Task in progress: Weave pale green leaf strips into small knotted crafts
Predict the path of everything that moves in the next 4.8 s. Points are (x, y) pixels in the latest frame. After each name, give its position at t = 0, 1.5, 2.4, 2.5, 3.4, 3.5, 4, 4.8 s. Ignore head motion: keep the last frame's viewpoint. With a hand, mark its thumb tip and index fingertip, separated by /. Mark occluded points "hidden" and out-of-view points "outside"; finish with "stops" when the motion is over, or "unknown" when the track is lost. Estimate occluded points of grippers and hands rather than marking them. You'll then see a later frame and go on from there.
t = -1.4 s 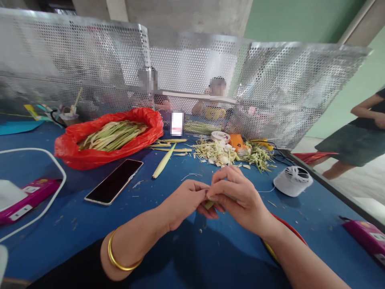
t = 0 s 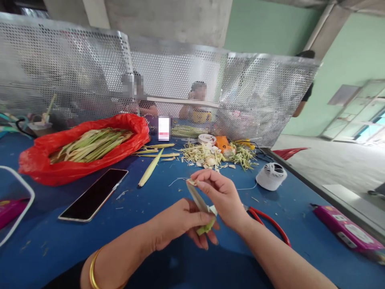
knotted pale green leaf strips: (208, 223) (185, 178) (177, 177) (177, 177) (186, 186) (185, 185) (184, 186) (189, 198)
left hand: (216, 217)/(219, 229) (183, 171)/(193, 173) (176, 166)/(186, 171) (178, 166)/(188, 173) (190, 174)/(193, 185) (189, 172)/(192, 184) (195, 185)/(194, 190) (201, 200)/(197, 203)
right hand: (199, 182)/(198, 186) (182, 195)/(180, 197) (191, 190)/(190, 198) (198, 183)/(197, 182) (198, 186)/(194, 188) (199, 185)/(196, 191) (202, 182)/(199, 185) (198, 187)/(193, 189)

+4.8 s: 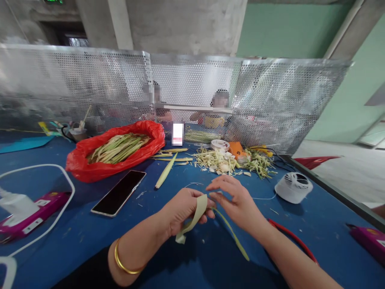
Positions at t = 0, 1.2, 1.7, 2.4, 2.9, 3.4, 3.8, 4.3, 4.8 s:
knotted pale green leaf strips: (204, 202) (209, 201) (204, 183) (204, 183) (204, 188) (212, 198) (205, 201) (207, 205) (203, 185)
left hand: (217, 205)/(212, 207) (230, 213)/(225, 217) (212, 190)/(211, 185) (212, 188)/(210, 186) (209, 184)/(210, 193) (217, 196)/(213, 203) (222, 207)/(215, 217) (225, 216)/(221, 221) (210, 184)/(211, 188)
right hand: (213, 192)/(208, 193) (214, 191)/(211, 193) (204, 200)/(203, 210) (212, 189)/(213, 193) (219, 185)/(215, 187) (219, 188)/(213, 194) (210, 197)/(205, 196) (212, 195)/(209, 200) (212, 191)/(214, 199)

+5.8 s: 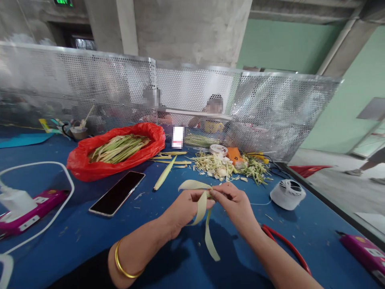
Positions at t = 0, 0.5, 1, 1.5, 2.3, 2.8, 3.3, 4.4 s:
knotted pale green leaf strips: (208, 193) (211, 196) (206, 191) (206, 197) (209, 199) (209, 205) (195, 197) (202, 200)
left hand: (220, 202)/(218, 202) (213, 200)/(212, 198) (210, 191)/(213, 196) (210, 193)/(210, 198) (216, 204)/(216, 208) (220, 216)/(219, 225) (202, 190)/(203, 190) (207, 195)/(209, 197)
right hand: (212, 192)/(209, 193) (212, 192)/(210, 198) (215, 191)/(213, 195) (218, 190)/(215, 194) (212, 195)/(211, 209) (206, 201)/(206, 205) (198, 225)/(194, 229) (215, 193)/(217, 202)

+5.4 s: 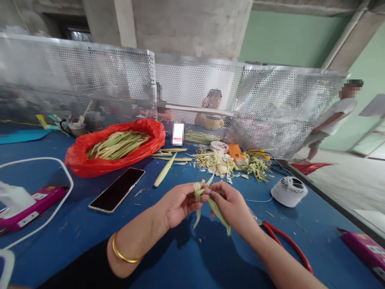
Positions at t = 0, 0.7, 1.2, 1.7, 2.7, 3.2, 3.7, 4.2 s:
knotted pale green leaf strips: (199, 191) (201, 196) (206, 200) (206, 199) (209, 191) (211, 193) (199, 185) (205, 191)
left hand: (203, 187)/(207, 187) (208, 192)/(208, 196) (210, 209)/(213, 206) (214, 198)/(206, 200) (208, 188)/(213, 194) (215, 201)/(213, 202) (202, 185)/(201, 189) (208, 191)/(206, 195)
right hand: (209, 191)/(211, 196) (213, 200)/(203, 200) (214, 194)/(212, 201) (213, 198)/(211, 200) (220, 192)/(216, 189) (213, 191)/(219, 200) (217, 194)/(215, 186) (223, 188)/(223, 194)

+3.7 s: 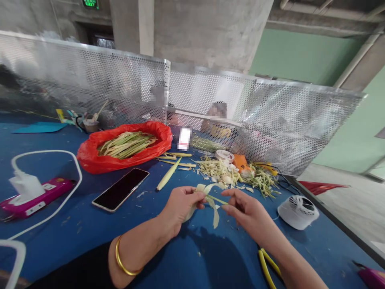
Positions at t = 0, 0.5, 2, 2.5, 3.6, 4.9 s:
knotted pale green leaf strips: (204, 193) (210, 201) (214, 209) (215, 218) (218, 226) (225, 232)
left hand: (207, 194)/(206, 198) (213, 201)/(210, 204) (218, 211)/(218, 216) (213, 223)/(217, 231) (217, 232)/(217, 239) (223, 235)/(226, 230)
right hand: (222, 205)/(220, 196) (230, 199)/(229, 207) (219, 203)/(218, 205) (215, 209)/(216, 215) (219, 204)/(220, 211) (222, 202)/(224, 207)

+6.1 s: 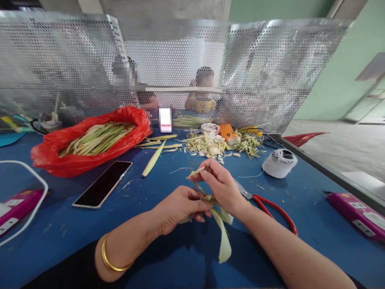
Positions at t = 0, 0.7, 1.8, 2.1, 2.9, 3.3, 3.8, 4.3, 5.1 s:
knotted pale green leaf strips: (212, 201) (198, 182) (194, 177) (193, 175) (187, 172) (185, 172) (192, 173) (187, 172) (196, 182)
left hand: (217, 204)/(211, 212) (201, 182)/(200, 185) (197, 180)/(198, 181) (196, 182)/(200, 183) (197, 174)/(193, 175) (191, 172)/(191, 173) (197, 176)/(194, 178) (193, 173)/(191, 176) (203, 183)/(204, 189)
right hand: (201, 170)/(202, 173) (198, 181)/(201, 183) (201, 175)/(202, 179) (200, 177)/(201, 182) (197, 191)/(201, 198) (193, 195)/(197, 203) (199, 178)/(199, 186) (205, 174)/(205, 179) (195, 177)/(203, 185)

